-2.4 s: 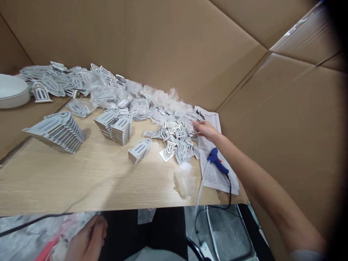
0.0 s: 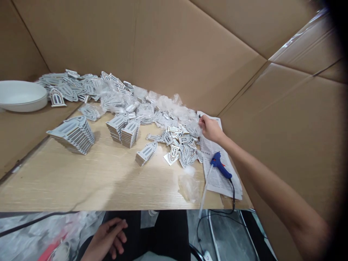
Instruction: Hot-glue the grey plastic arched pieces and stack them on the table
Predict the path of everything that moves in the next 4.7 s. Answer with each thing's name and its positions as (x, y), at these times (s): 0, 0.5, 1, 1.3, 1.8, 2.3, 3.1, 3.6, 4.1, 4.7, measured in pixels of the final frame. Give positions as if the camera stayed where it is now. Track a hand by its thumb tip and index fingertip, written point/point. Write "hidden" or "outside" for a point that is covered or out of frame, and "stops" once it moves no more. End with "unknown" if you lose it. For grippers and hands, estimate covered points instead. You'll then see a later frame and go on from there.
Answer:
small clear plastic bag: (194, 125) (168, 171) (122, 243) (121, 244) (125, 247) (126, 245) (124, 246) hidden hidden hidden
small clear plastic bag: hidden hidden (161, 118) (168, 115) (197, 123) (192, 132) (209, 117) hidden hidden hidden
left hand: (131, 218)/(128, 227) (127, 212)/(139, 227) (125, 225)/(123, 224) (122, 226)/(121, 228) (124, 229)/(125, 229) (123, 225)/(125, 229) (126, 227)/(126, 231) unknown
right hand: (201, 124)/(203, 124) (181, 174)/(181, 175) (154, 124)/(156, 121) (170, 109)/(172, 111) (197, 114)/(201, 118) (186, 125)/(189, 125) (215, 100)/(219, 106) (160, 206)/(161, 204) (161, 122)/(162, 118) (158, 122)/(159, 118)

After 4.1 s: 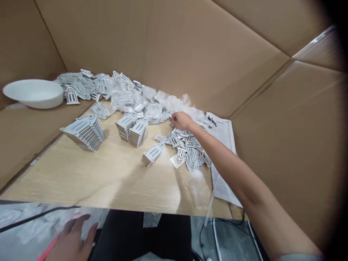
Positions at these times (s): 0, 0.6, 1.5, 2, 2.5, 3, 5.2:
small clear plastic bag: (171, 118) (169, 118) (203, 120) hidden hidden hidden hidden
small clear plastic bag: hidden hidden hidden (186, 115) (179, 115) (195, 115) hidden
crumpled clear plastic bag: (198, 191) (198, 191) (198, 191) (198, 191) (198, 191) (198, 191) (209, 198)
right hand: (168, 121)/(169, 118) (165, 121)/(166, 117) (214, 111)/(220, 116) (170, 211)/(161, 209) (177, 123)/(177, 120) (197, 115)/(203, 114) unknown

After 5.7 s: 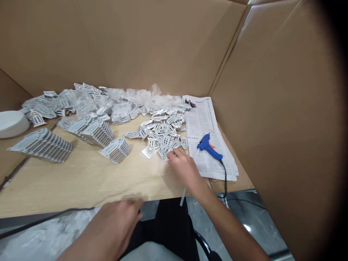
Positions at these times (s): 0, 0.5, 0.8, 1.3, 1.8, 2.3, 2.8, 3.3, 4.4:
blue hot glue gun: (207, 146) (207, 146) (207, 146) (207, 146) (206, 143) (222, 134) (195, 126) (192, 137) (188, 139)
grey plastic arched piece: hidden hidden (167, 130) (169, 129) (163, 129) (160, 131) stops
left hand: (145, 233)/(146, 223) (149, 148)/(153, 147) (167, 128)/(167, 130) (172, 136)/(175, 129) (169, 129)/(163, 127) (169, 131)/(164, 136) (169, 133)/(165, 130) (170, 134)/(168, 130) (170, 137)/(169, 128)
right hand: (172, 161)/(167, 161) (176, 154)/(170, 159) (182, 132)/(172, 133) (175, 127)/(173, 128) (200, 144)/(202, 133) (213, 135)/(215, 132) (191, 122)/(183, 138) (183, 136)/(173, 135) (173, 141)/(172, 145)

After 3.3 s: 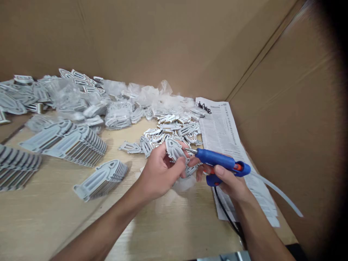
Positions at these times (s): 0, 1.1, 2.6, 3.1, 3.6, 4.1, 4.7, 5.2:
blue hot glue gun: (220, 162) (212, 166) (205, 174) (234, 145) (249, 143) (229, 163) (221, 169) (220, 170)
grey plastic arched piece: (176, 151) (176, 152) (177, 152) (188, 163) (185, 151) (181, 154) stops
left hand: (192, 160)/(187, 150) (191, 163)/(188, 147) (190, 162)/(188, 154) (200, 168)/(188, 163) (195, 153)/(187, 153) (189, 150)/(181, 154) (185, 153)/(179, 159) (184, 155)/(179, 160)
right hand: (214, 166)/(193, 158) (197, 172)/(192, 175) (198, 175)/(193, 174) (215, 146)/(222, 146) (225, 147)/(231, 146) (213, 174)/(200, 159) (209, 178)/(197, 172) (206, 178)/(198, 174)

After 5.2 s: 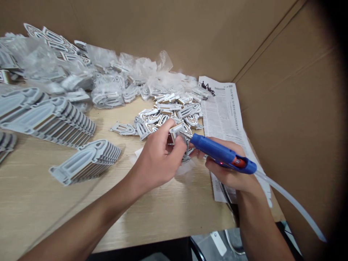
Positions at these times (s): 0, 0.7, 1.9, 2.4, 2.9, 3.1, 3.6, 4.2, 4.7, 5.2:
blue hot glue gun: (221, 154) (221, 153) (220, 153) (217, 155) (260, 143) (249, 132) (233, 137) (235, 146) (226, 146) (227, 146)
grey plastic arched piece: (181, 135) (180, 135) (181, 136) (179, 135) (182, 142) (186, 139) (190, 142) (184, 179) (60, 162) (72, 159)
left hand: (183, 137)/(176, 142) (183, 136)/(177, 143) (182, 139)/(174, 144) (181, 137)/(175, 142) (187, 136)/(180, 144) (193, 134)/(186, 142) (197, 137)/(190, 137) (177, 191)/(177, 172) (75, 169)/(34, 157) (85, 167)/(60, 153)
right hand: (204, 163)/(197, 158) (206, 164)/(200, 159) (201, 163)/(191, 155) (199, 164)/(194, 160) (220, 145)/(232, 145) (216, 140)/(227, 143) (203, 144)/(215, 146) (206, 156)/(213, 155) (201, 155)/(205, 155) (200, 153)/(205, 153)

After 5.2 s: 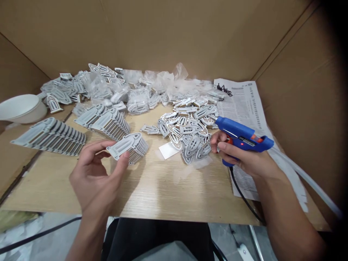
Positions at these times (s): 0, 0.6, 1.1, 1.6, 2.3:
left hand: (130, 152)/(118, 141) (132, 155)/(115, 145) (131, 157)/(117, 147) (120, 148)/(117, 147) (120, 144)/(116, 150)

